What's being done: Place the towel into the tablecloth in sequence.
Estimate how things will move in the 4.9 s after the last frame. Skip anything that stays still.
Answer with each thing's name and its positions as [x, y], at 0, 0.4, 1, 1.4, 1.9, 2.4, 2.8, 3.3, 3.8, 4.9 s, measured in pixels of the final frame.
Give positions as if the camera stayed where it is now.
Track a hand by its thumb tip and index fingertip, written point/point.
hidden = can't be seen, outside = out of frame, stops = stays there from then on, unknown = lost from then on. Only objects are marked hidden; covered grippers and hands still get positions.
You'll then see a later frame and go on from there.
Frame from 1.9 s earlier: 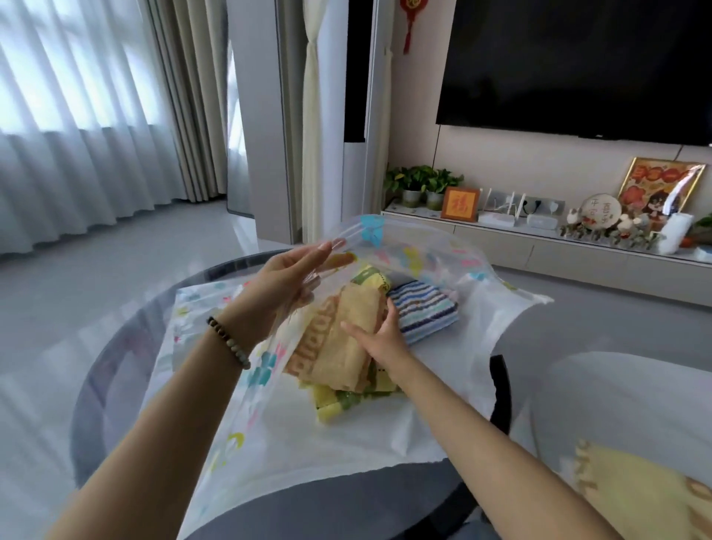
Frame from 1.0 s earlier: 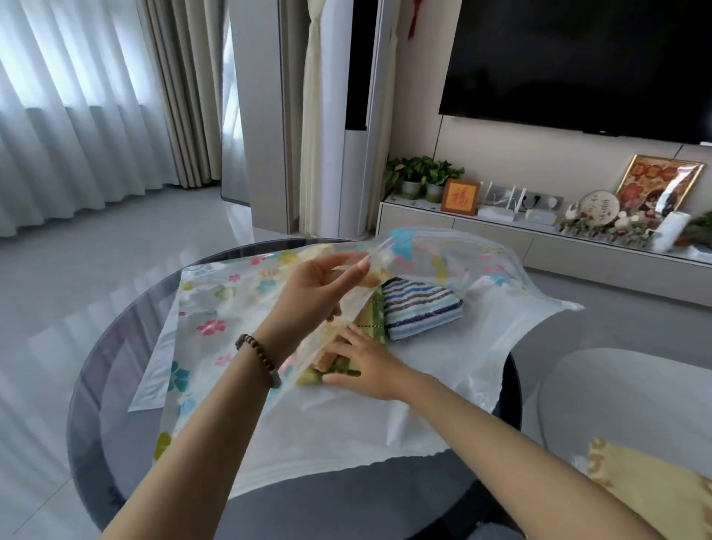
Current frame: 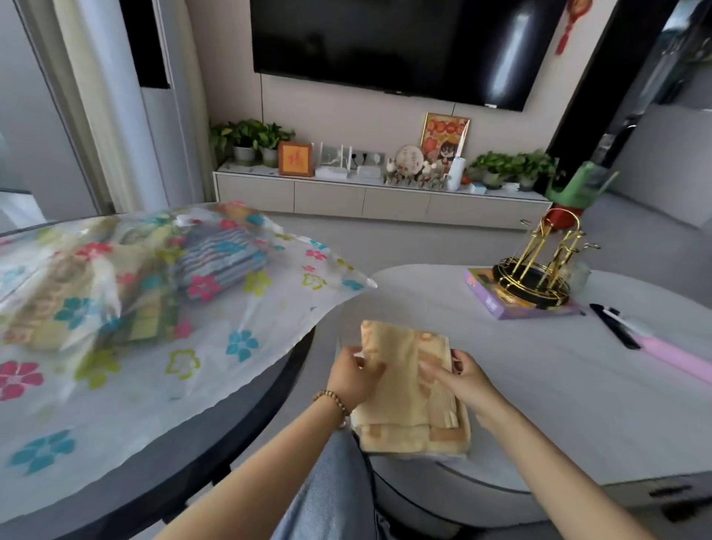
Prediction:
clear floral plastic bag (tablecloth): [145, 328] [145, 328] [94, 339] [76, 340] [24, 302] [66, 316] [110, 324] [115, 327] [55, 314] [10, 277]
yellow towel with orange bars: [406, 384] [368, 366] [269, 391] [248, 406] [195, 286] [223, 265] stops
white towel with pastel stripes: hidden [405, 408] [405, 408] [405, 408] [405, 408] [405, 408] [408, 395] [399, 371] [162, 352] [148, 287]
left hand: [384, 359]/[369, 355] [370, 319]/[362, 325] [168, 424]/[167, 382] [139, 342]/[145, 362] [54, 195]/[93, 220] [152, 254]/[171, 276] [170, 265]/[189, 276] [173, 262]/[190, 276] [71, 186]/[111, 213] [132, 214]/[166, 242]
right hand: [419, 363]/[436, 351] [376, 345]/[370, 316] [270, 368]/[270, 360] [250, 374]/[246, 369] [196, 294]/[225, 288] [326, 324]/[329, 318] [414, 357]/[436, 351] [392, 345]/[395, 335] [146, 302]/[157, 297] [149, 338]/[144, 331]

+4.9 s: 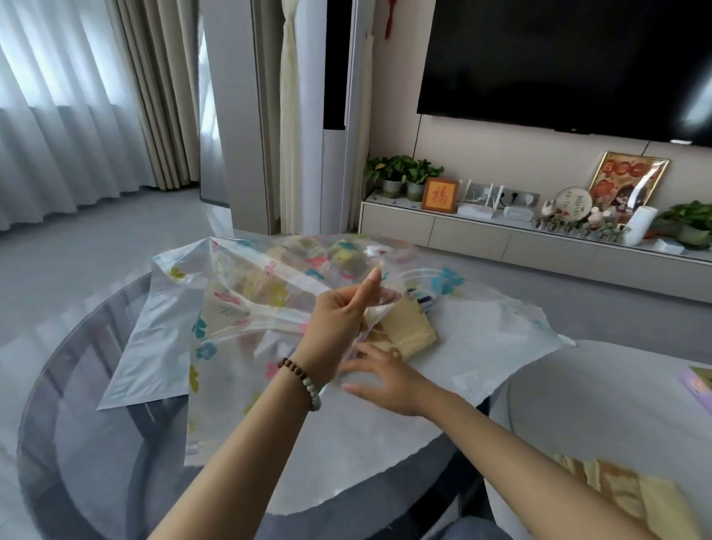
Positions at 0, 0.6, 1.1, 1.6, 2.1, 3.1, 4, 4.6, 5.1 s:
clear floral plastic bag (tablecloth): [339, 356] [382, 356] [390, 369] [387, 374] [371, 362] [350, 376] [361, 395] [350, 381] [307, 376]
yellow towel with brown lettered band: [634, 499] outside outside outside [398, 417] [206, 334] stops
white towel with red, blue and brown stripes: outside outside outside outside outside outside [665, 531] [303, 389] [267, 384]
left hand: [377, 272]/[395, 301] [464, 362]/[465, 382] [468, 368]/[472, 392] [454, 342]/[461, 358] [351, 217]/[367, 225] [433, 355]/[439, 364] [418, 326]/[424, 333] [298, 255]/[308, 264] [290, 272]/[304, 290]
right hand: [344, 382]/[336, 370] [634, 510]/[675, 488] [643, 537]/[669, 539] [653, 494]/[630, 466] [392, 362]/[382, 360] [612, 502]/[626, 475] [627, 459]/[603, 443] [314, 347]/[317, 330] [288, 402]/[319, 334]

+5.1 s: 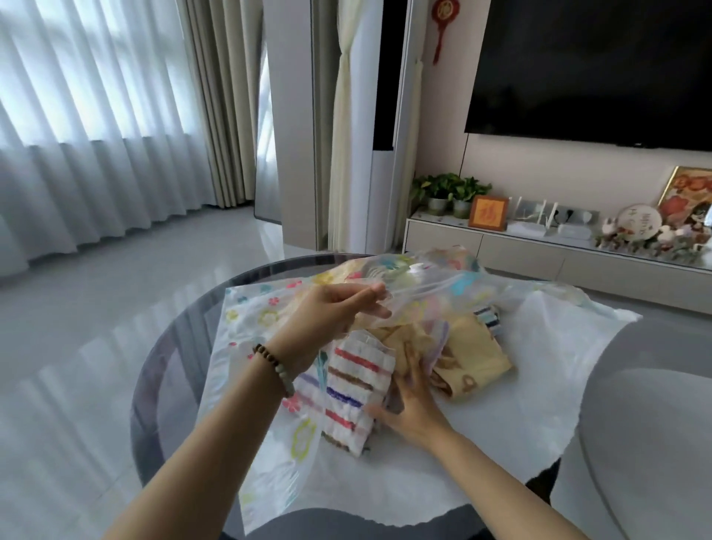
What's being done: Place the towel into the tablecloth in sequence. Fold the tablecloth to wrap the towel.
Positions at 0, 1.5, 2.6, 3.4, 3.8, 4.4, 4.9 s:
clear floral plastic bag (tablecloth): [406, 379] [348, 366] [327, 388] [364, 396] [363, 396] [357, 391] [348, 386]
white towel with red, blue and brown stripes: [347, 387] [248, 361] stops
left hand: [385, 284]/[393, 301] [320, 395]/[296, 381] [536, 532]/outside outside [553, 530]/outside [533, 507]/outside [477, 487]/outside
right hand: [363, 407]/[387, 345] [384, 436]/[394, 401] [541, 481]/[534, 482] [543, 511]/[520, 510] [549, 508]/[527, 511] [569, 515]/[545, 517] [509, 488]/[492, 499]

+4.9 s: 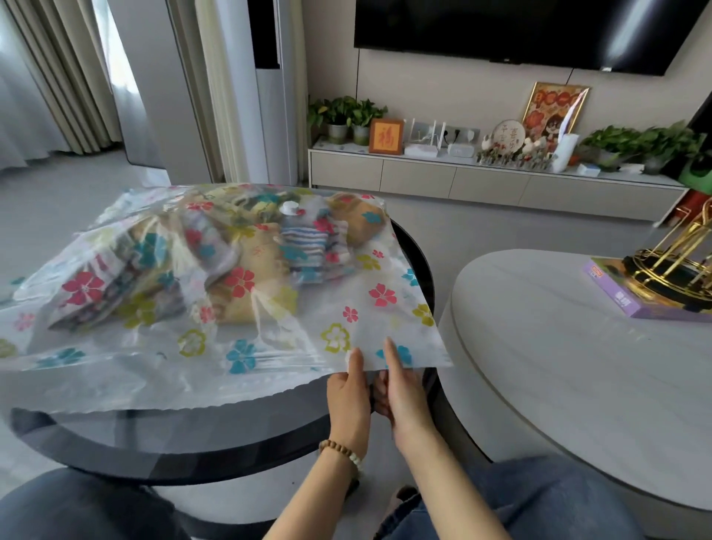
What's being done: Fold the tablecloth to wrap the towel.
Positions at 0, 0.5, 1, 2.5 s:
clear floral plastic bag (tablecloth): [234, 295] [234, 299] [246, 290] [250, 282]
left hand: [358, 351]/[357, 387] [324, 348]/[321, 388] [263, 339]/[259, 380] [106, 372]/[108, 413]
right hand: [382, 344]/[370, 356] [397, 342]/[402, 370] [384, 328]/[389, 349] [155, 355]/[169, 350]

